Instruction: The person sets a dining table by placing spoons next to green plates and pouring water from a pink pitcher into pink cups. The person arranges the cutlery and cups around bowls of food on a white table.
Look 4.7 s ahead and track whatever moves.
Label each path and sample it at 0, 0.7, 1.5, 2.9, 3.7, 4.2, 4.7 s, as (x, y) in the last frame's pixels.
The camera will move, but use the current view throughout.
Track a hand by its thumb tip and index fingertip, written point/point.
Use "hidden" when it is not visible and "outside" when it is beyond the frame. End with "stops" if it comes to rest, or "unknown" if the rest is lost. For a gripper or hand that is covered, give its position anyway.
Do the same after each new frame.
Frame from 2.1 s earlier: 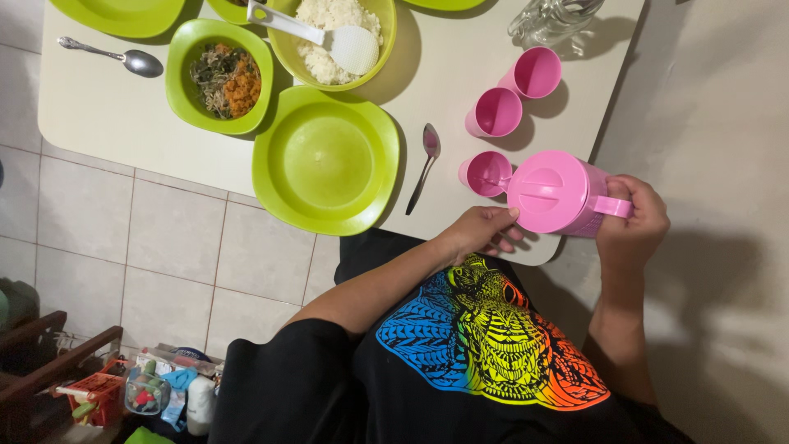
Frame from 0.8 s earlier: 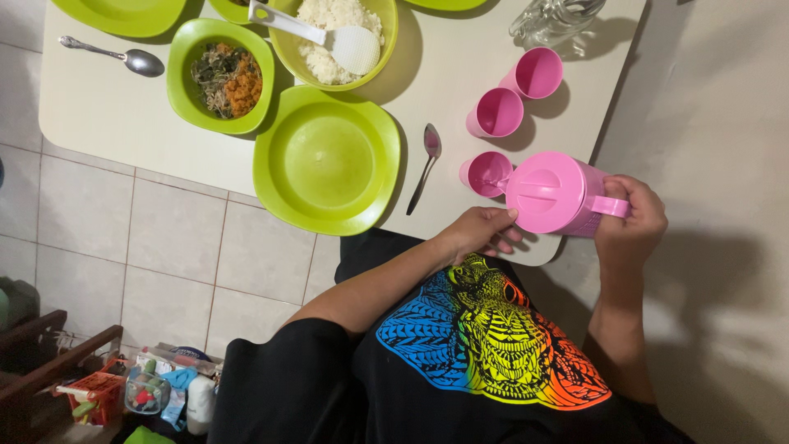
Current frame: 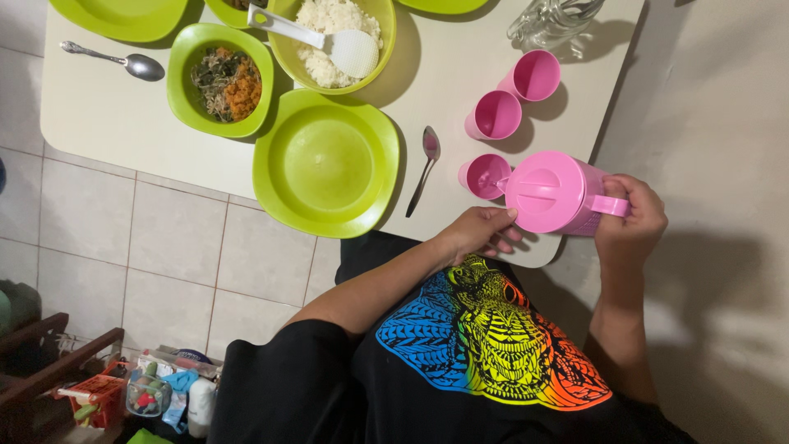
pink pitcher: (557, 195) (578, 190) (594, 132) (591, 143) stops
pink cup: (487, 176) (487, 176) (487, 176) (483, 178) (197, 153) (85, 114) (72, 100)
left hand: (514, 211)/(520, 225) (517, 223)/(520, 218) (465, 215)/(464, 203) (464, 194)/(461, 160) (204, 185)/(190, 151) (112, 148)/(86, 115) (104, 131)/(75, 101)
right hand: (613, 181)/(609, 183) (646, 174)/(637, 175) (644, 131)/(651, 128) (468, 196)/(494, 158) (197, 187)/(197, 125) (88, 144)/(85, 86) (69, 128)/(71, 73)

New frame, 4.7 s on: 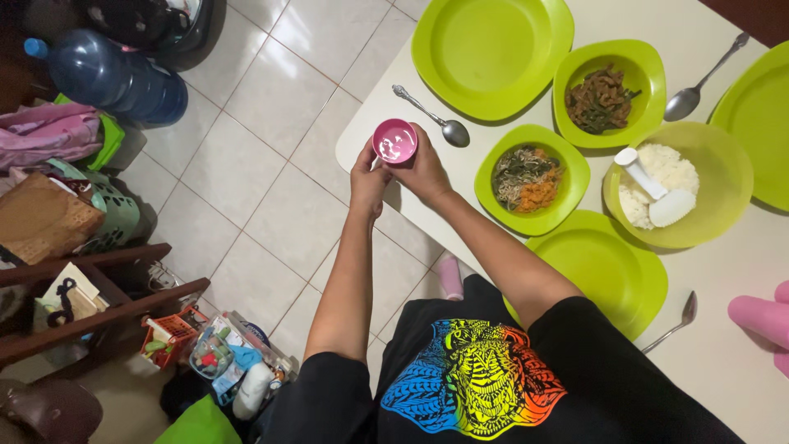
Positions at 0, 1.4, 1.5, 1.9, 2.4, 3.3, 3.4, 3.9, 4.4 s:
metal spoon: (676, 326) (676, 326) (676, 326) (676, 326) (668, 323) (659, 322) stops
left hand: (390, 169)/(380, 135) (386, 202)/(368, 184) (393, 217)/(377, 199) (539, 269)/(538, 257) (649, 373)/(659, 359) (649, 371)/(663, 351) (651, 372)/(663, 351) (647, 368)/(656, 350) (646, 368)/(658, 346)
right hand: (383, 166)/(409, 123) (436, 224)/(435, 198) (485, 246)/(480, 229) (712, 322)/(709, 318) (666, 319)/(659, 320) (651, 318)/(648, 323) stops

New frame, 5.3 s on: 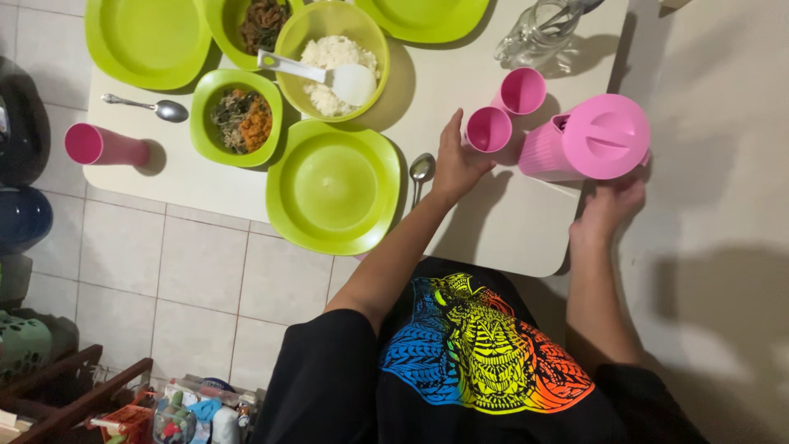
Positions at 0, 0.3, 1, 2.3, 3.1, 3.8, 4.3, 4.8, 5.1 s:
pink pitcher: (587, 141) (589, 142) (553, 183) (535, 196) stops
pink cup: (487, 131) (489, 135) (462, 195) stops
left hand: (492, 164)/(458, 109) (504, 161)/(475, 112) (472, 217)/(449, 173) stops
right hand: (601, 169)/(620, 161) (636, 145)/(634, 134) (624, 163)/(603, 190) (579, 170)/(593, 198) stops

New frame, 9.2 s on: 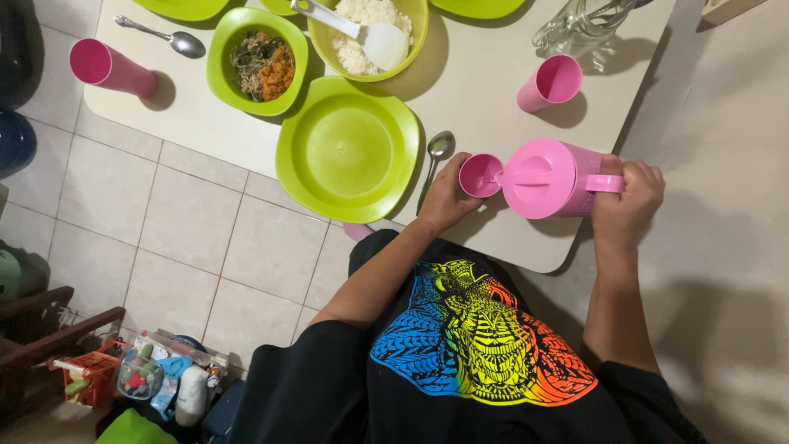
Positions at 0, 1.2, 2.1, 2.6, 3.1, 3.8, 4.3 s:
pink pitcher: (556, 179) (590, 145) (603, 136) (603, 136) hidden hidden hidden
pink cup: (480, 176) (479, 176) (395, 203) (140, 289) outside outside outside
left hand: (485, 199)/(469, 157) (486, 199)/(470, 158) (400, 238)/(375, 176) (153, 322)/(111, 265) (18, 250)/outside outside outside
right hand: (606, 155)/(616, 190) (666, 153)/(636, 139) (423, 223)/(428, 173) (167, 314)/(138, 251) (31, 242)/outside outside outside

